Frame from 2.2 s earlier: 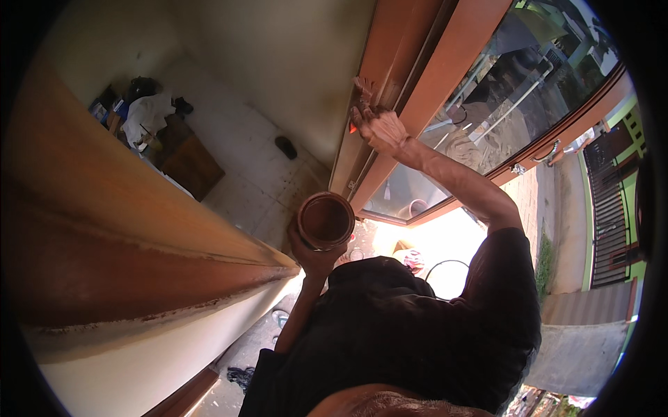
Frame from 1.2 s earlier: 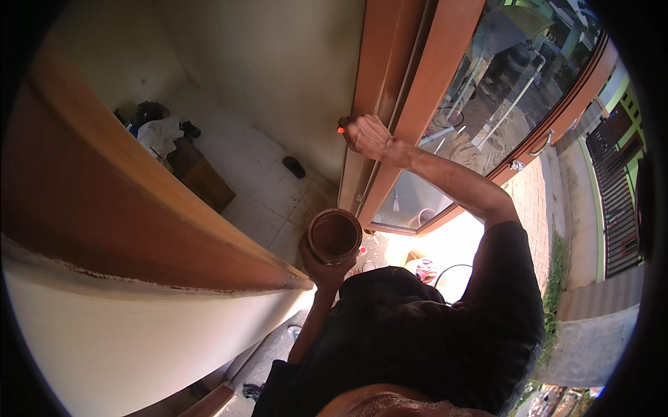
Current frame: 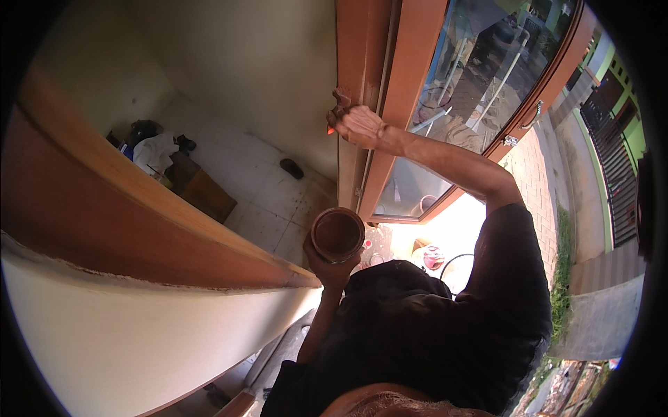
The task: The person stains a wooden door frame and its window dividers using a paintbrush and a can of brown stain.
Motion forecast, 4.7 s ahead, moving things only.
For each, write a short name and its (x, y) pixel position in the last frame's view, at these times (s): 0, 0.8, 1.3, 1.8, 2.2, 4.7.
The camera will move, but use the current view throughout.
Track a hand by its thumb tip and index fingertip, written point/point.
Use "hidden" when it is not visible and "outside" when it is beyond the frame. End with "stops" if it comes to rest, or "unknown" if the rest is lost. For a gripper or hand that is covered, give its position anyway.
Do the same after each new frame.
open can of brown stain: hidden (336, 239) (330, 196) (298, 155) (277, 117) hidden
paintbrush with orange-tipped handle: (338, 112) (364, 129) (457, 162) (488, 166) (502, 127) (494, 76)
right hand: (343, 123)/(336, 120) (365, 134)/(360, 121) (462, 167)/(459, 159) (500, 168)/(496, 161) (515, 123)/(515, 119) (503, 75)/(507, 71)

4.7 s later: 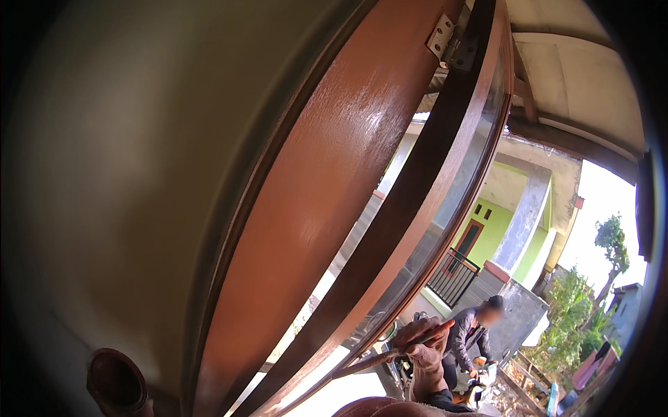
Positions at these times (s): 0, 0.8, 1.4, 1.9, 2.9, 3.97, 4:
open can of brown stain: hidden hidden (113, 388) outside outside outside outside
paintbrush with orange-tipped handle: (395, 351) (391, 359) (376, 394) (381, 385) (320, 409) (346, 406) outside
right hand: (409, 352)/(404, 339) (408, 359)/(405, 345) (387, 399)/(377, 385) (393, 383)/(382, 372) (318, 414)/(313, 405) outside/(337, 407) outside/(342, 416)

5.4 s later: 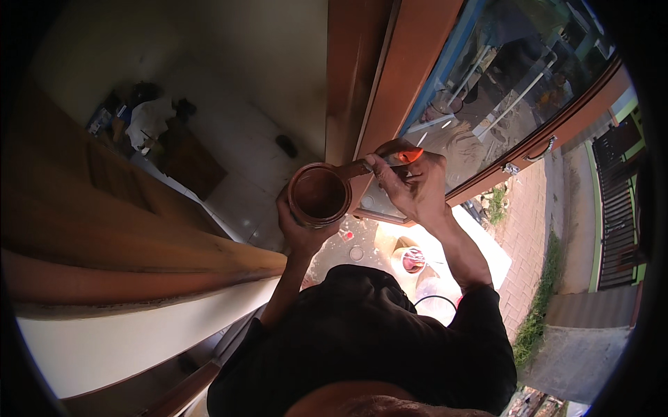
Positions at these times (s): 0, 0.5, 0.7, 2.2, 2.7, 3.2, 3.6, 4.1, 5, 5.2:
open can of brown stain: (318, 195) (314, 198) (310, 200) (294, 204) (295, 205) (295, 201) (293, 206) (291, 204) (273, 223) (271, 226)
paintbrush with orange-tipped handle: (378, 163) (364, 179) (369, 165) (380, 99) (385, 71) outside (415, 6) (402, 42) (374, 96) (361, 126)
left hand: (341, 217)/(295, 183) (339, 215)/(291, 185) (336, 217)/(286, 188) (316, 228)/(269, 193) (318, 228)/(270, 192) (319, 224)/(269, 190) (318, 227)/(270, 195) (316, 224)/(268, 192) (301, 243)/(247, 214) (298, 246)/(245, 218)
right hand: (372, 159)/(377, 162) (360, 174)/(362, 178) (365, 161)/(367, 165) (373, 91)/(378, 90) (382, 64)/(387, 62) outside outside (392, 22)/(394, 25) (366, 94)/(372, 88) (355, 123)/(361, 118)

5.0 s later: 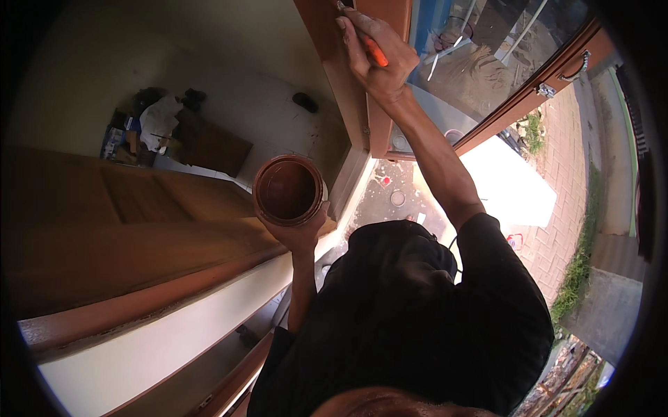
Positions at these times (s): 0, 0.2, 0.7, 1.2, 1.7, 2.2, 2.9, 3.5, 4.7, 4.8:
open can of brown stain: (288, 191) (286, 194) (286, 195) (286, 196) (287, 194) (296, 194) (306, 196) (307, 200) (320, 199) (322, 200)
paintbrush with orange-tipped handle: (355, 25) (355, 62) (360, 75) (362, 78) (360, 65) (363, 38) (345, 45) (341, 45) (379, 74) (384, 78)
left hand: (322, 205)/(258, 189) (321, 209)/(257, 192) (322, 212)/(256, 189) (321, 214)/(254, 194) (323, 211)/(260, 190) (331, 209)/(263, 189) (342, 212)/(273, 192) (338, 216)/(277, 195) (347, 215)/(291, 194) (348, 216)/(292, 195)
right hand: (345, 25)/(348, 17) (348, 61)/(352, 53) (354, 70)/(357, 66) (355, 78)/(360, 71) (354, 66)/(359, 60) (347, 34)/(353, 25) (348, 61)/(335, 40) (341, 49)/(325, 37) (369, 73)/(373, 67) (379, 77)/(381, 69)

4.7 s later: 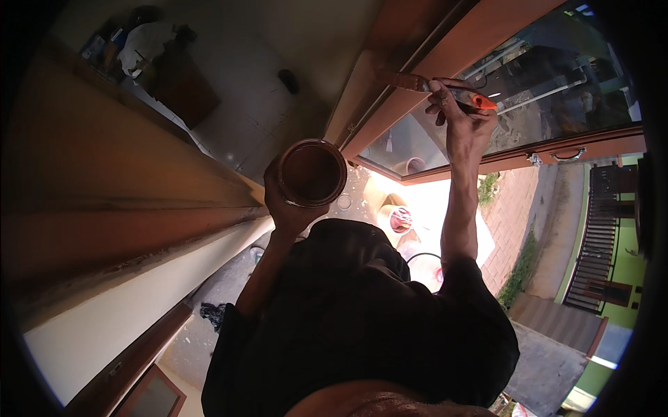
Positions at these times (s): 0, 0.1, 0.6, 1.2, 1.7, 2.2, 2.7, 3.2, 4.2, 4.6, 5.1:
open can of brown stain: (312, 173) (313, 175) (317, 173) (318, 169) (318, 158) (322, 159) (319, 156) (327, 156) (329, 150) (323, 148) (322, 154)
paintbrush with orange-tipped handle: (437, 89) (444, 94) (363, 148) (360, 144) (369, 157) (354, 142) (368, 163) (389, 134) (399, 138) (417, 101) (422, 62)
left hand: (331, 198)/(286, 157) (330, 199)/(286, 159) (335, 197)/(289, 151) (333, 191)/(288, 150) (337, 180)/(295, 141) (338, 184)/(292, 141) (338, 179)/(294, 138) (344, 180)/(298, 136) (345, 176)/(300, 132) (339, 170)/(298, 133) (339, 177)/(297, 137)
right hand: (433, 83)/(433, 81) (444, 91)/(443, 86) (351, 151)/(354, 149) (352, 149)/(353, 142) (348, 163)/(354, 159) (345, 144)/(351, 142) (355, 168)/(358, 160) (382, 131)/(384, 136) (384, 139)/(388, 136) (411, 98)/(410, 99) (415, 62)/(420, 47)

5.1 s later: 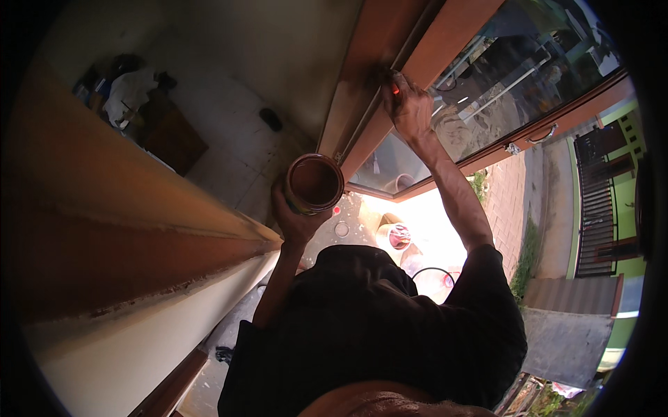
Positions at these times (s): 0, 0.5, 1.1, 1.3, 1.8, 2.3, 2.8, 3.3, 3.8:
open can of brown stain: (314, 185) (310, 188) (311, 191) (307, 191) (309, 192) (308, 193) stops
paintbrush with orange-tipped handle: (391, 83) (361, 124) (369, 103) (356, 116) (394, 64) (418, 40) (401, 43) (355, 121) (376, 100)
right hand: (385, 85)/(387, 70) (363, 127)/(359, 110) (368, 117)/(366, 102) (358, 122)/(354, 107) (387, 85)/(391, 63) (404, 56)/(414, 34) (395, 56)/(402, 36) (353, 130)/(352, 115) (373, 118)/(374, 99)

